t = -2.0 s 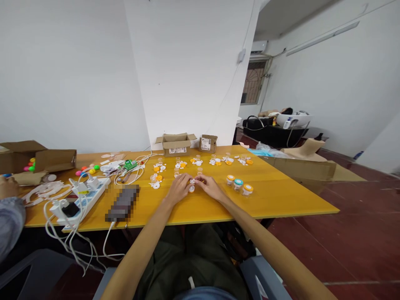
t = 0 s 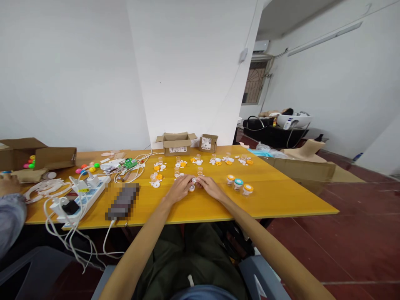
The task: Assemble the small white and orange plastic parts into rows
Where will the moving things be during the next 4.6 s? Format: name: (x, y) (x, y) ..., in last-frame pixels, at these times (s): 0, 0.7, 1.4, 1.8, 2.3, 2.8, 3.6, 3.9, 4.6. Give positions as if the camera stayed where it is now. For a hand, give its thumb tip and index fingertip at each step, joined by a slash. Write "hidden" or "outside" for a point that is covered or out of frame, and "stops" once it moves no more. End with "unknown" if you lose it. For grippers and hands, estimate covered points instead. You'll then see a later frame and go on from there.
white round plastic disc: (192, 187) (192, 187) (192, 187) (192, 187) (192, 187) (191, 187) (190, 180) (192, 181) (192, 182)
right hand: (193, 178)/(196, 187) (197, 173)/(198, 181) (201, 180)/(201, 181) (193, 179)/(193, 182) (197, 178)/(197, 180) (198, 175)/(197, 178) (191, 179)/(191, 181) (191, 179)/(193, 182) (190, 186)/(191, 184)

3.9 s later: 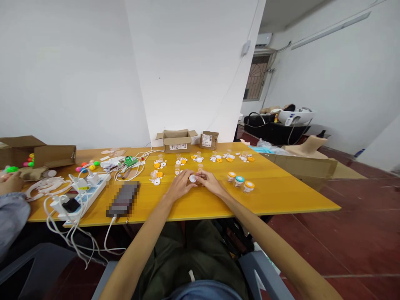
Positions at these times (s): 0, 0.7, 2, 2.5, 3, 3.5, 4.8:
white round plastic disc: (193, 178) (193, 179) (196, 177) (205, 172) (209, 173) hidden (213, 174)
right hand: (192, 177)/(193, 179) (190, 183)/(191, 181) (193, 176)/(190, 179) (201, 169)/(199, 172) (208, 174)/(208, 177) (202, 177)/(200, 179) (194, 183)/(194, 178)

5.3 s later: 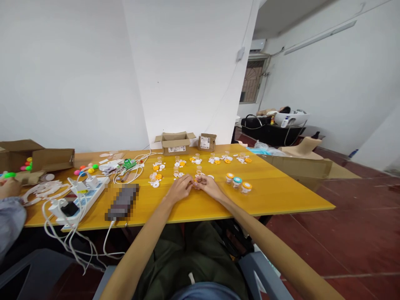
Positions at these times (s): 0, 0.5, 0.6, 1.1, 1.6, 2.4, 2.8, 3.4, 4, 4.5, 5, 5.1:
orange and white round plastic part: (195, 182) (195, 181) (195, 181) (195, 180) (195, 180) (195, 180) (196, 179) (203, 175) (206, 174) (202, 175) (198, 177) (198, 177)
left hand: (191, 185)/(194, 185) (191, 185)/(194, 185) (191, 184)/(194, 185) (191, 185)/(194, 186) (192, 183)/(194, 185) (192, 184)/(196, 184) (192, 183)/(195, 184) (190, 182)/(194, 183) (194, 181)/(201, 181) (198, 183)/(202, 174) stops
right hand: (192, 184)/(194, 183) (192, 184)/(194, 184) (192, 184)/(194, 184) (192, 184)/(194, 184) (192, 184)/(195, 183) (193, 183)/(195, 182) (193, 182)/(195, 182) (199, 174)/(204, 176) (204, 170)/(206, 174) (198, 175)/(201, 176) stops

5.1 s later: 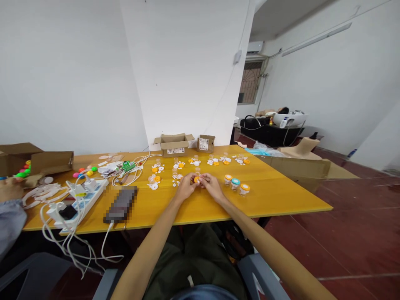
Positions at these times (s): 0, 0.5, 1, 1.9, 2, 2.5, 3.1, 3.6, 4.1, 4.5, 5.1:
left hand: (199, 183)/(200, 178) (199, 182)/(198, 178) (200, 181)/(198, 182) (191, 176)/(191, 178) (191, 177)/(191, 179) (193, 179)/(193, 180) (195, 181)/(195, 182) (195, 182)/(195, 183) (195, 182)/(195, 183) (195, 181)/(195, 183) (191, 177)/(192, 179)

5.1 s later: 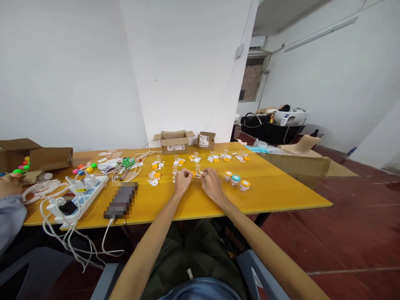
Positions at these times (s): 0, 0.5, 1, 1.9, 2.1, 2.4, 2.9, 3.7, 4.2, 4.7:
orange and white round plastic part: (193, 174) (194, 174) (197, 175) (201, 174) (202, 173) (202, 175) (207, 172) (204, 180) (204, 180) hidden
left hand: (191, 174)/(191, 176) (192, 174)/(193, 176) (198, 175)/(197, 177) (200, 179)/(202, 176) (198, 180)/(201, 178) (195, 182)/(200, 181) (197, 183)/(201, 181) (196, 179)/(199, 182) (192, 179)/(198, 179) (186, 170)/(191, 169)
right hand: (201, 176)/(197, 179) (201, 176)/(197, 179) (197, 175)/(196, 176) (200, 173)/(199, 175) (202, 172)/(200, 174) (202, 173)/(201, 174) (209, 170)/(207, 172) (208, 176)/(205, 177) (205, 178)/(202, 175) (190, 177)/(191, 167)

